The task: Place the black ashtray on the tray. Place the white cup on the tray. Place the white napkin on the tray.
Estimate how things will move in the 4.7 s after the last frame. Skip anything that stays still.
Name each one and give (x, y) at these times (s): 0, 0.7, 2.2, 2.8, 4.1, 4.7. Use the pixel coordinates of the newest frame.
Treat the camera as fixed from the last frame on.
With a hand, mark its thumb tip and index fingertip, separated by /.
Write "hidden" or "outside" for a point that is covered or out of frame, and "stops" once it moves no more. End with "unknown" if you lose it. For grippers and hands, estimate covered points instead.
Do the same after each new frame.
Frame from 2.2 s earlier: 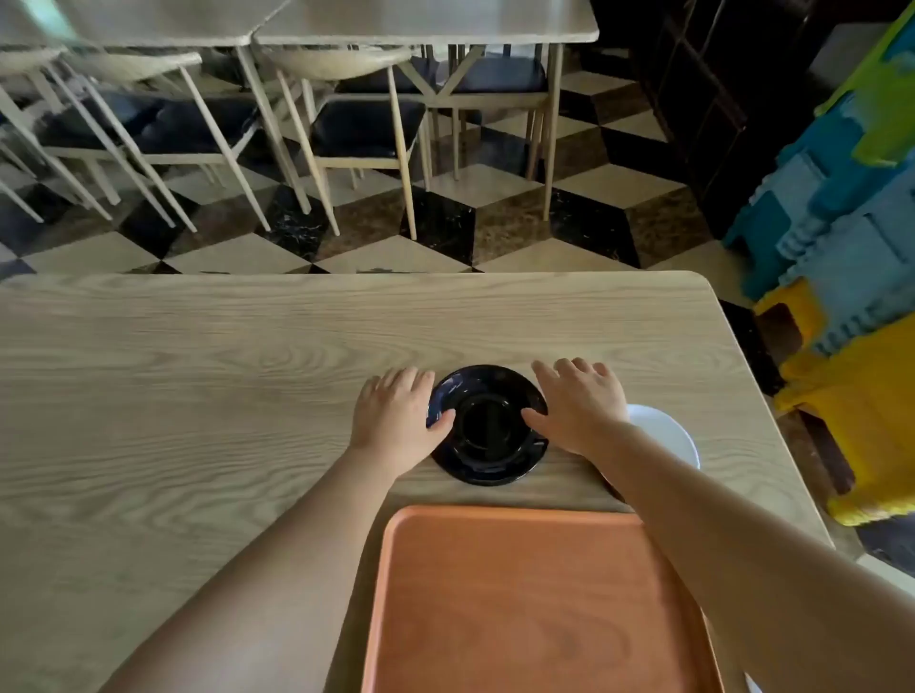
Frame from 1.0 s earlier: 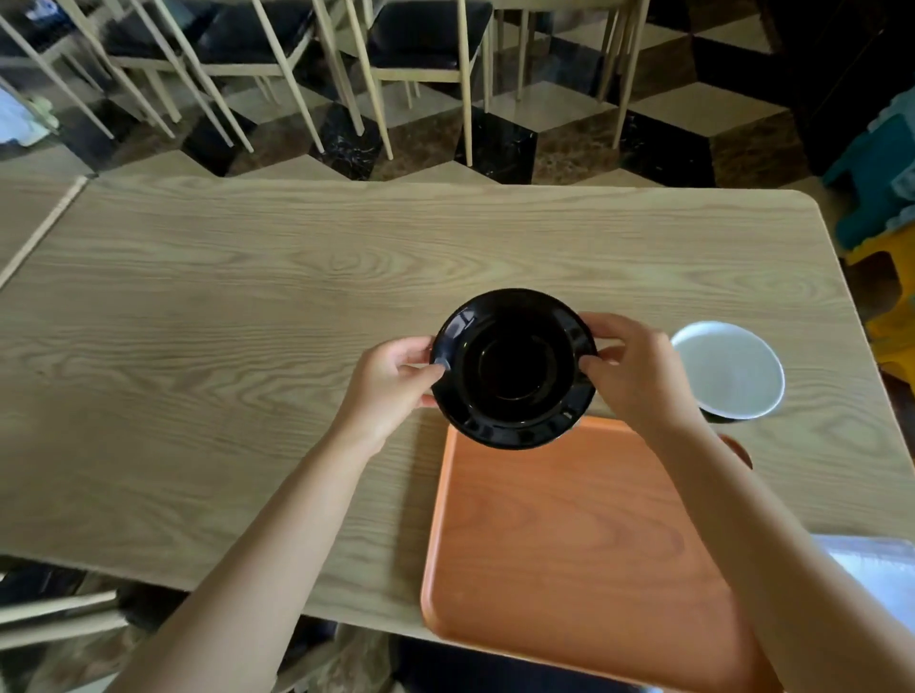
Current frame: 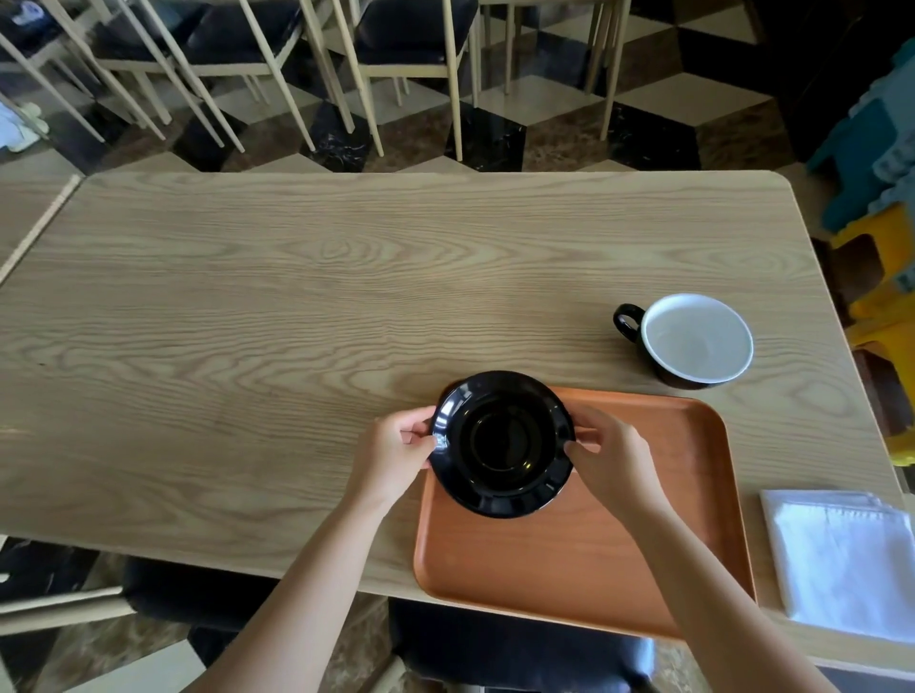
white cup with black handle: (695, 340) (695, 340) (683, 437) (682, 423) stops
folded white napkin: (844, 563) (844, 563) (844, 563) (844, 563) (870, 574) (766, 590)
left hand: (433, 437)/(439, 403) (595, 376)/(592, 325) (630, 478)/(631, 428) (636, 463)/(632, 415) (823, 574)/(836, 602) (706, 569)/(715, 561)
right hand: (571, 449)/(547, 411) (689, 394)/(722, 322) (704, 496)/(714, 389) (703, 478)/(721, 369) (862, 607)/(868, 545) (829, 596)/(832, 545)

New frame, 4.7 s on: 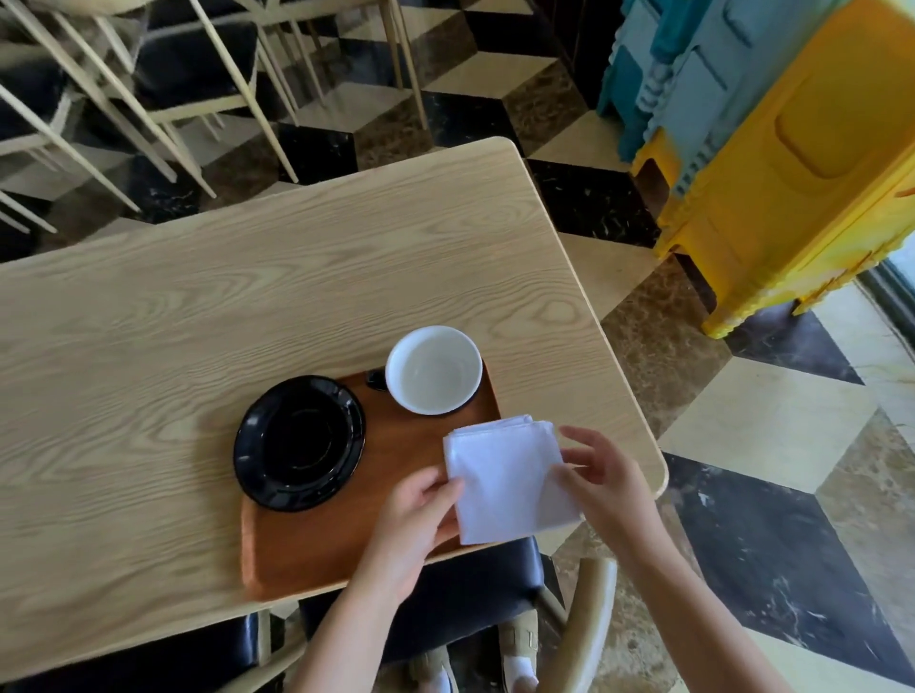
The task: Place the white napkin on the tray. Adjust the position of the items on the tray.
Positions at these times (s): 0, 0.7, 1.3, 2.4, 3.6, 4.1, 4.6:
black round ashtray dish: (299, 443) (299, 443) (299, 443) (302, 453) (298, 484) stops
white cup with black handle: (433, 372) (433, 372) (433, 372) (433, 372) (433, 372) (434, 371) (408, 393)
folded white napkin: (508, 480) (456, 493) stops
left hand: (465, 483)/(473, 473) (433, 534)/(400, 472) (437, 539)/(436, 492) (280, 560)/(282, 511) (347, 400)/(337, 373) (397, 382)/(393, 346) (362, 400)/(367, 362)
right hand: (558, 466)/(555, 427) (499, 514)/(490, 471) (483, 504)/(479, 473) (343, 517)/(347, 487) (438, 373)/(447, 340) (478, 360)/(455, 320) (461, 383)/(431, 343)

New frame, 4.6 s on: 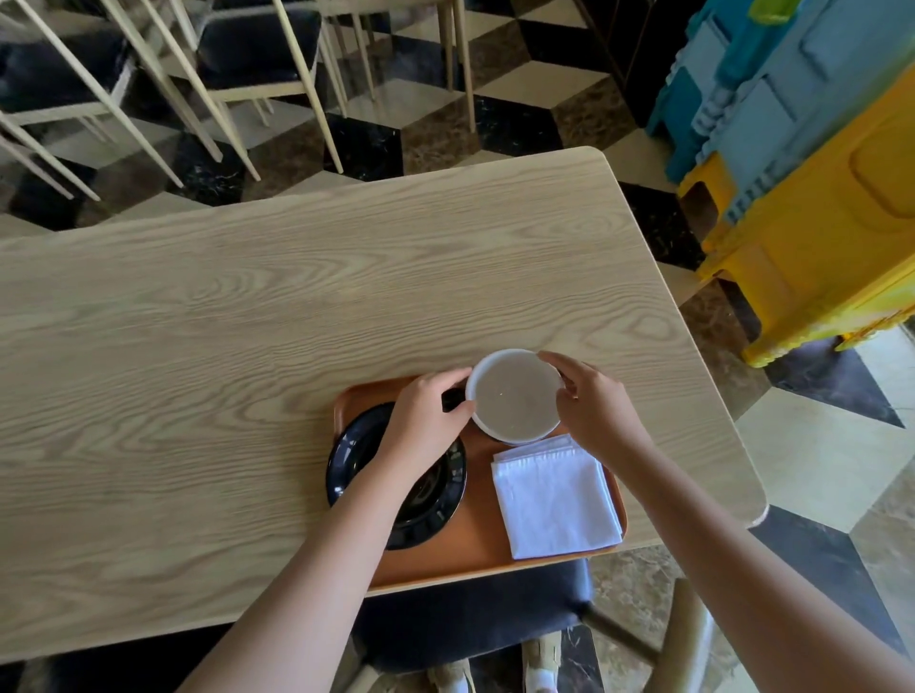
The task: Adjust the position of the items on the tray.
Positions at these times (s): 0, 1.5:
folded white napkin: (555, 499) (528, 498)
left hand: (471, 398)/(474, 361) (519, 552)/(535, 508)
right hand: (572, 390)/(540, 348) (567, 509)/(555, 472)

